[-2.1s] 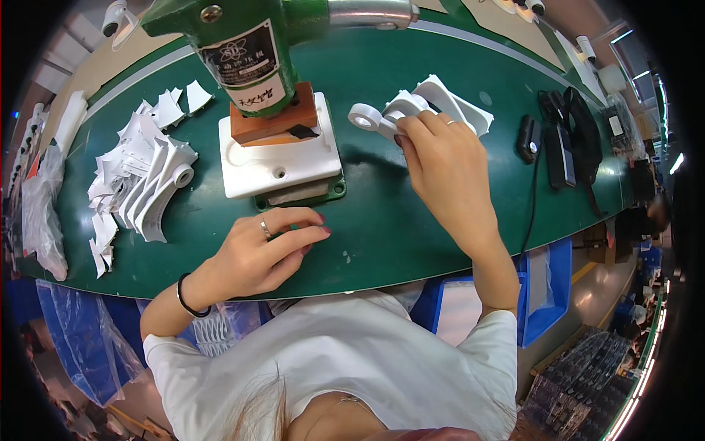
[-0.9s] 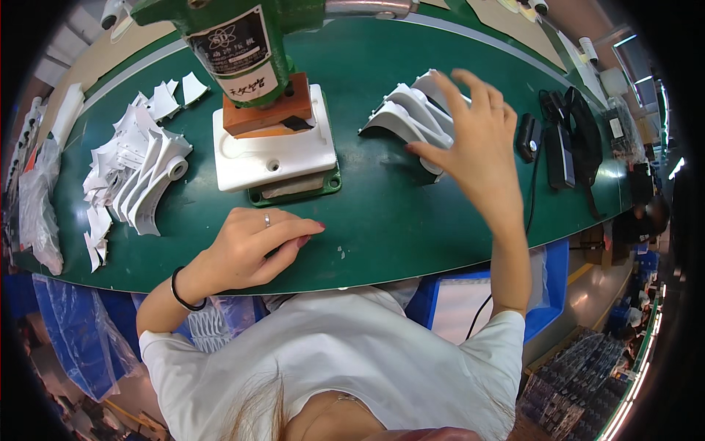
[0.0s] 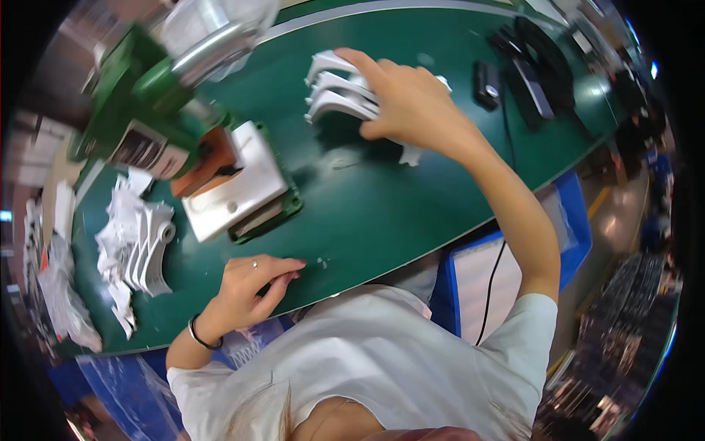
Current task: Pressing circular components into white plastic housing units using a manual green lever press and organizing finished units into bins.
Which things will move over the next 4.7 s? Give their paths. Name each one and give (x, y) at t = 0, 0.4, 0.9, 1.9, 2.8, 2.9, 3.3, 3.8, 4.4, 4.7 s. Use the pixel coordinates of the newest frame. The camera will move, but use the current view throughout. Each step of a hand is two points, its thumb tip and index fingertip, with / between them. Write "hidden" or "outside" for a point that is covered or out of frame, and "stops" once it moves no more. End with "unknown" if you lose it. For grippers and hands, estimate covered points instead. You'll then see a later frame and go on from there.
stack of curved white plastic housings: (363, 101) (409, 78) (591, 203) (522, 188) stops
left hand: (285, 271)/(301, 259) (325, 265)/(341, 254) (427, 238)/(447, 182) (357, 180)/(347, 148) (345, 182)/(333, 149) (342, 182)/(329, 149) (346, 186)/(324, 149) (396, 225)/(393, 156) (426, 224)/(450, 158) (440, 222)/(467, 158)
right hand: (374, 125)/(342, 54) (417, 112)/(406, 38) (584, 209)/(603, 191) (514, 196)/(525, 176) (531, 193)/(533, 184) (529, 195)/(532, 186) stops

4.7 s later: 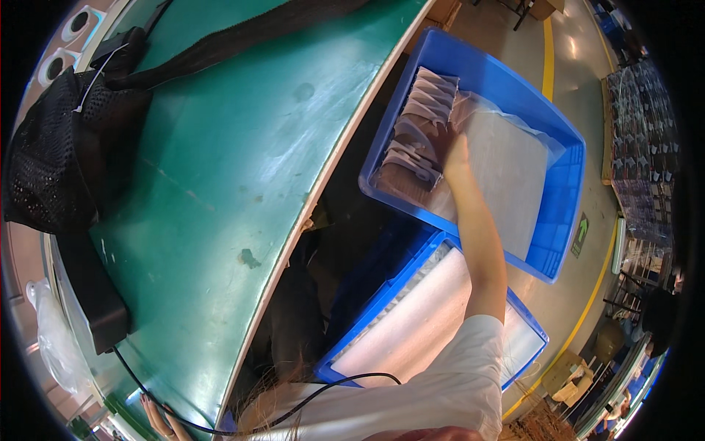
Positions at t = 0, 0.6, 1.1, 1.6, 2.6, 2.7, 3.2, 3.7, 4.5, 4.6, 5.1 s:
right hand: (440, 143)/(433, 135) (433, 135)/(423, 120) (437, 135)/(434, 125) (417, 135)/(420, 121) (415, 122)/(418, 107) (425, 126)/(428, 111) (419, 155)/(416, 132) (412, 151)/(413, 133) (453, 156)/(459, 145) (440, 151)/(446, 143) (445, 146)/(447, 132)

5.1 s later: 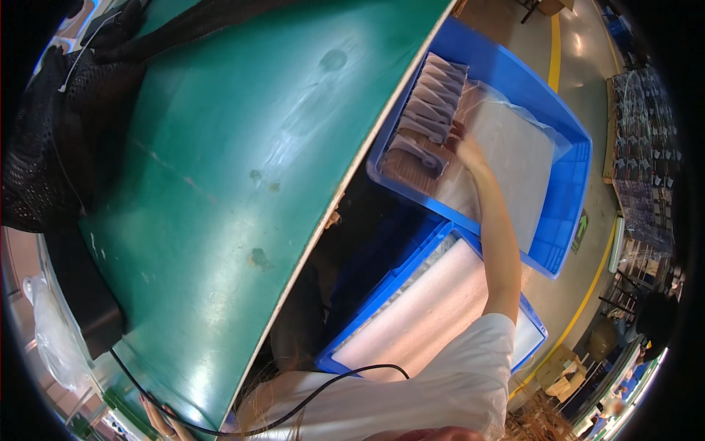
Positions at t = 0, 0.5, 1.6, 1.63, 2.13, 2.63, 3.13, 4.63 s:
left hand: (207, 436)/(155, 397) (192, 423)/(154, 402) (197, 428)/(156, 400) (198, 428)/(155, 399) (199, 432)/(155, 402) (204, 436)/(158, 399) (204, 430)/(156, 402) (201, 426)/(158, 402)
right hand: (449, 133)/(452, 119) (415, 151)/(420, 140) (413, 144)/(416, 128) (413, 143)/(416, 128) (413, 142)/(420, 130) (458, 130)/(467, 130) (452, 144)/(460, 137) (406, 139)/(405, 125)

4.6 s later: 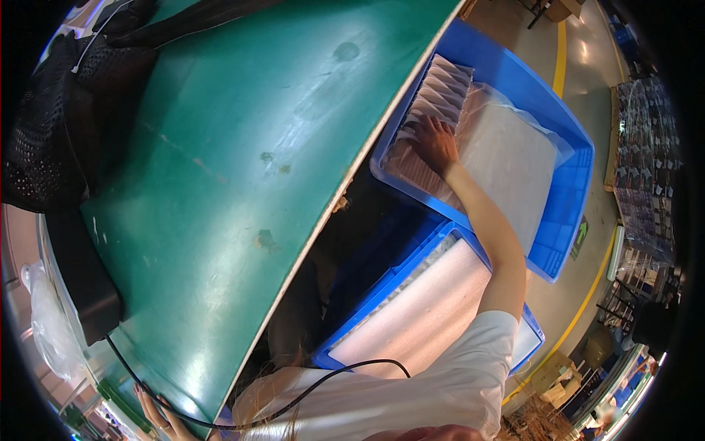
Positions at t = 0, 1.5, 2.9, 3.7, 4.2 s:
left hand: (195, 419)/(153, 394) (218, 414)/(159, 391) (221, 420)/(163, 390) (219, 413)/(157, 386) (219, 405)/(172, 375)
right hand: (411, 139)/(411, 125) (404, 122)/(420, 95) (403, 140)/(420, 96) (449, 114)/(454, 113) (494, 114)/(497, 105)

